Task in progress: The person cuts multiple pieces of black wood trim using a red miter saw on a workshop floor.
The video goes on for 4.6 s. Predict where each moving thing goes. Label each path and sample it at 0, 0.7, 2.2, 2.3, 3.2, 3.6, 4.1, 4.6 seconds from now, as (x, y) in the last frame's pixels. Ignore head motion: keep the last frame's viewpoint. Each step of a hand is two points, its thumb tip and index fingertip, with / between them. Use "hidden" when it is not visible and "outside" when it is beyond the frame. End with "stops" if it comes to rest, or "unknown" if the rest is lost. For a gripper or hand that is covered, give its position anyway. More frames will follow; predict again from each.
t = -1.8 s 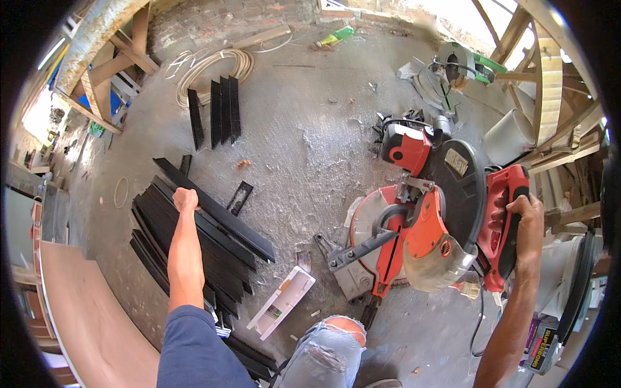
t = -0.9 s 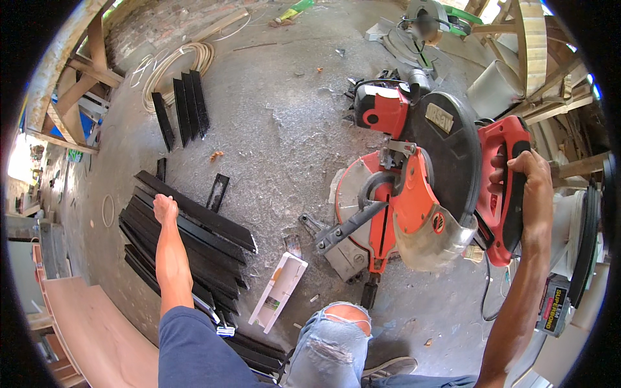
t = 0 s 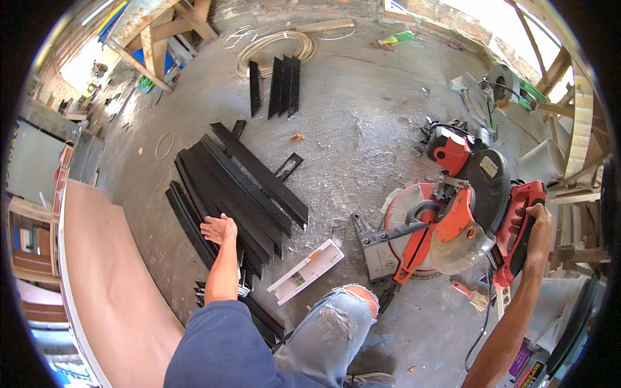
red miter saw: (461, 209) (458, 212) (468, 220) (467, 221) (470, 208) (473, 213) (472, 220) (475, 225)
long black trim piece: (202, 247) (212, 274) (275, 219) (276, 224) (314, 234) (334, 248) (351, 261) (355, 251)
left hand: (222, 215)/(209, 222) (209, 259)/(205, 261) (238, 278)/(225, 266) (239, 281)/(226, 270) (267, 258)/(265, 246) (294, 262)/(289, 247) (397, 231)/(394, 207) (388, 226)/(384, 208)
right hand: (532, 206)/(525, 206) (534, 199)/(525, 201) (523, 175)/(514, 176) (522, 175)/(515, 171) (522, 162)/(517, 153) (523, 169)/(518, 161) (528, 177)/(520, 170) (525, 174)/(511, 179)

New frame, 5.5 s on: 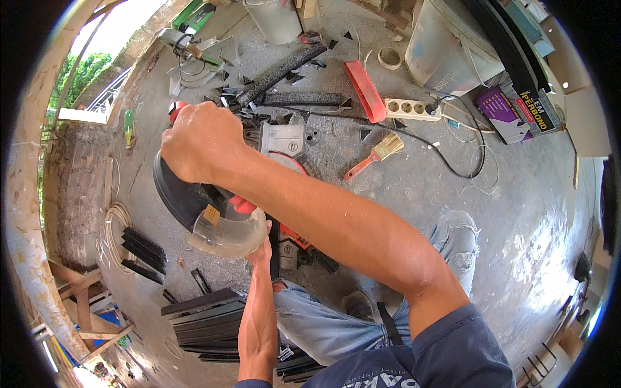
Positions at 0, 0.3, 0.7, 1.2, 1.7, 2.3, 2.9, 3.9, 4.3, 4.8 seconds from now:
red miter saw: (223, 199) (219, 203) (208, 209) (196, 209) (205, 184) (246, 190) (263, 187) (275, 189) (276, 191) (267, 188)
long black trim piece: (275, 260) (275, 257) (279, 263) hidden hidden (272, 300) (267, 298) (264, 291) stops
left hand: (269, 225)/(252, 215) (266, 221)/(250, 215) (272, 218)/(255, 212) (275, 215)/(258, 213) (279, 223)/(261, 225) (284, 232)/(265, 233) (285, 235)/(265, 234) (286, 243)/(267, 237) stops
right hand: (174, 140)/(191, 140) (177, 152)/(186, 150) (183, 145)/(208, 150) (177, 146)/(204, 152) (220, 178)/(236, 162) (313, 231)/(315, 215) (329, 243)/(330, 223) (328, 250)/(336, 230) (324, 249)/(333, 230) (314, 244)/(328, 232)

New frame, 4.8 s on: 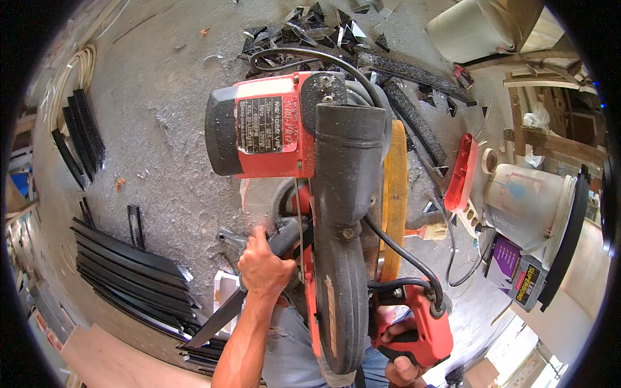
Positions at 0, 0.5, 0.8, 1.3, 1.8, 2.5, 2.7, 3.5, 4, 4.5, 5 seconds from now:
red miter saw: (335, 209) (334, 215) (332, 215) (328, 211) (336, 263) (350, 317) (353, 320) (350, 289) (334, 281) (330, 266) (333, 250)
long black trim piece: (231, 307) (232, 306) (232, 307) (231, 309) (241, 283) (254, 249) (253, 248) (228, 297) (215, 321) (227, 307) (221, 310)
right hand: (396, 351)/(391, 324) (390, 355)/(390, 322) (390, 352)/(388, 321) (387, 349)/(389, 317) (370, 327)/(386, 307) (449, 277)/(485, 186) (442, 276)/(497, 184) (490, 238)/(454, 217) (473, 301)/(446, 268) (469, 306)/(449, 272) (454, 296)/(442, 258)

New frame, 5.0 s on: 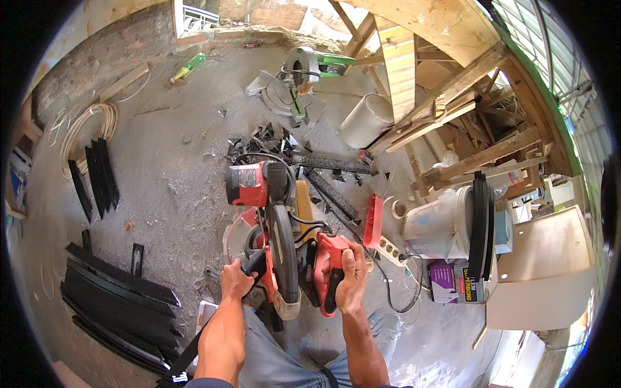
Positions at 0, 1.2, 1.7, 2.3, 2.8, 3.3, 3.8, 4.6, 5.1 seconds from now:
long black trim piece: (202, 335) (253, 263) stops
right hand: (349, 251)/(340, 241) (347, 264)/(334, 248) (347, 264)/(335, 247) (346, 263)/(333, 246) (347, 266)/(333, 248) (348, 267)/(333, 250) stops

